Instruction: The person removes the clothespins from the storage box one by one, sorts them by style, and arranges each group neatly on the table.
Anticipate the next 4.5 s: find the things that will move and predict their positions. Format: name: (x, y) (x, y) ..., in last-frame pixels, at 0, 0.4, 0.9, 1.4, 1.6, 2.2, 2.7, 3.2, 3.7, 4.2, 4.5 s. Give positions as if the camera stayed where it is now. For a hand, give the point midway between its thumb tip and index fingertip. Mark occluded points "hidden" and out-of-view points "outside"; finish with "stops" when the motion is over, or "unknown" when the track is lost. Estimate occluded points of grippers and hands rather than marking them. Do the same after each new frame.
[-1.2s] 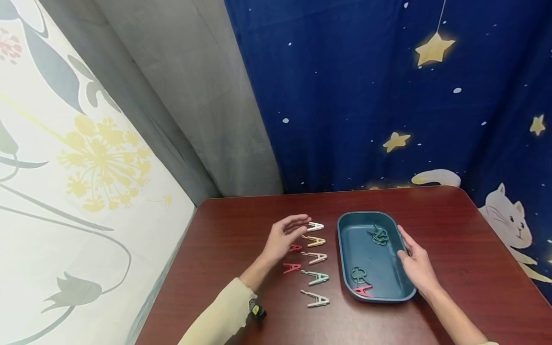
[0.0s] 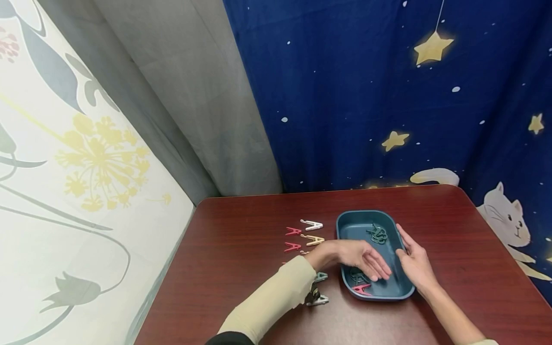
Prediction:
red clothespin: (362, 287) (362, 287) (359, 286) (367, 289) (385, 283) (370, 239) (324, 226) (298, 249) (290, 272) (290, 284) (290, 285)
left hand: (380, 278) (372, 284) (364, 286) (368, 288) (376, 280) (357, 238) (311, 226) (285, 253) (277, 277) (276, 290) (277, 292)

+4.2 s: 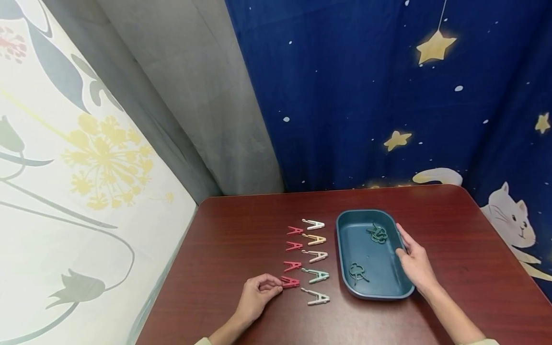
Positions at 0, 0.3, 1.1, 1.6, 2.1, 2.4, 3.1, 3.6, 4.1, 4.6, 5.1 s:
left hand: (277, 288) (278, 290) (278, 292) (274, 278) (289, 214) (316, 198) (368, 206) (372, 218) (374, 225) stops

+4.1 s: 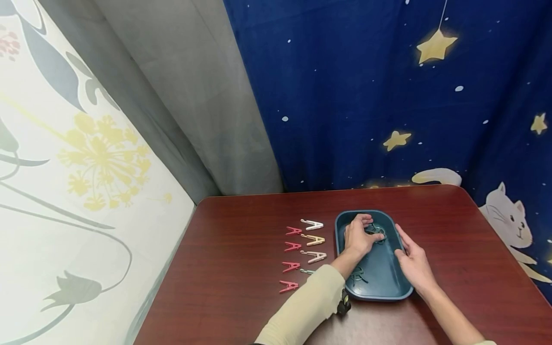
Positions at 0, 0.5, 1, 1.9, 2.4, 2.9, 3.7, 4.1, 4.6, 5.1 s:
dark green ring clip: (377, 231) (376, 230) (374, 228) (366, 211) (332, 204) (296, 216) (274, 237) stops
left hand: (374, 226) (373, 228) (371, 226) (366, 210) (329, 202) (290, 213) (265, 234) stops

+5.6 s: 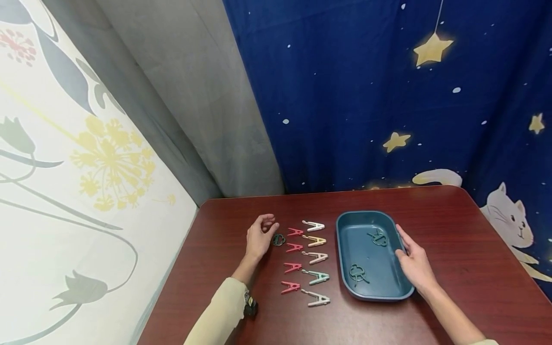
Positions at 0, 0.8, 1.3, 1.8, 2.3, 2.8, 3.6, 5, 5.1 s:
dark green ring clip: (378, 238) (378, 238) (378, 238) (378, 238) (378, 238) (378, 236) (380, 233) (360, 216) (353, 215)
left hand: (270, 221) (329, 209) (366, 217) (376, 220) (378, 226) (376, 235) (378, 236) (358, 215) (351, 215)

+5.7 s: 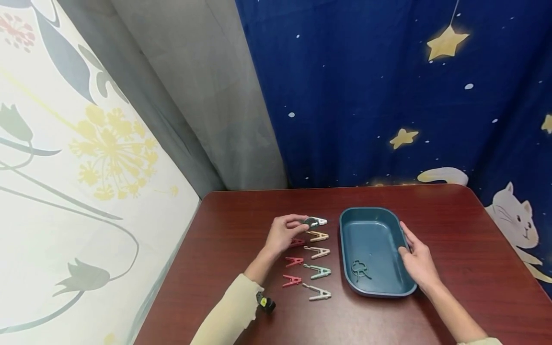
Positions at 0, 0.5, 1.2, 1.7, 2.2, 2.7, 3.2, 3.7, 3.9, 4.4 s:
dark green ring clip: (310, 223) (283, 244) (278, 252) stops
left hand: (304, 224) (274, 242) (269, 250) (268, 248) (267, 249) (262, 223) (296, 198) (352, 214) (366, 225) (376, 250)

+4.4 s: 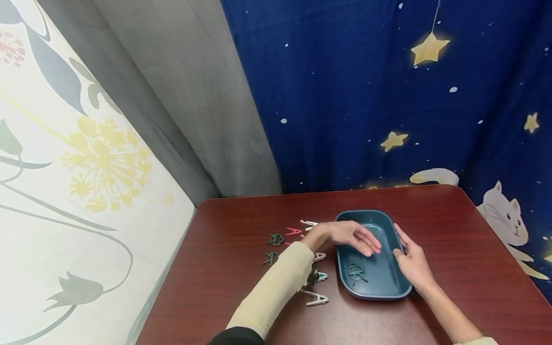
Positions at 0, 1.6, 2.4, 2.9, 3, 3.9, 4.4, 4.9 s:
dark green ring clip: (356, 272) (352, 276) (365, 248) (337, 226) (328, 225) (273, 252) (270, 272) (270, 276)
left hand: (371, 252) (357, 281) (365, 252) (336, 225) (327, 222) (269, 251) (263, 270) (262, 276)

